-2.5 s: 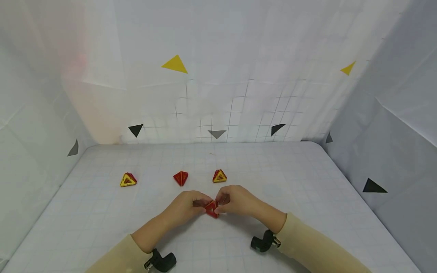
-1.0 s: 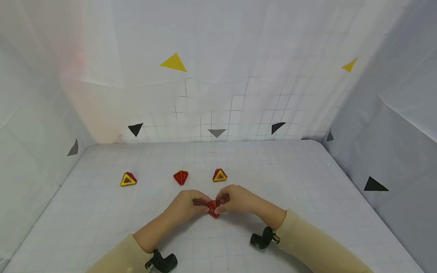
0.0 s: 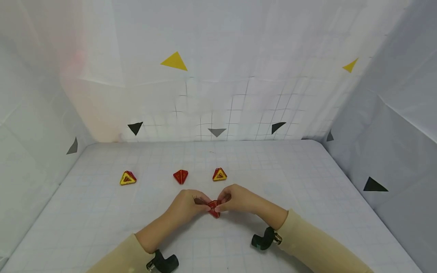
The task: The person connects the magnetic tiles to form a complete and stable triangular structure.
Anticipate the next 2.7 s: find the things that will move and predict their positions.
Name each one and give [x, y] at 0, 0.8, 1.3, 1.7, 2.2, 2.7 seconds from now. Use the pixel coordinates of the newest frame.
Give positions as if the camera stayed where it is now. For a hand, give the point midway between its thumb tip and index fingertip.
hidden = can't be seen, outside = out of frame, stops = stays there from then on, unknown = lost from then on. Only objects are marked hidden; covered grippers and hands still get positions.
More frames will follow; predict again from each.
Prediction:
red magnetic tile pyramid: [214, 209] [215, 209] [215, 210] [215, 210] [220, 209] [235, 197]
left hand: [216, 207] [215, 207] [216, 206] [216, 206] [215, 206] [207, 200]
right hand: [221, 207] [225, 207] [224, 208] [224, 209] [230, 207] [246, 196]

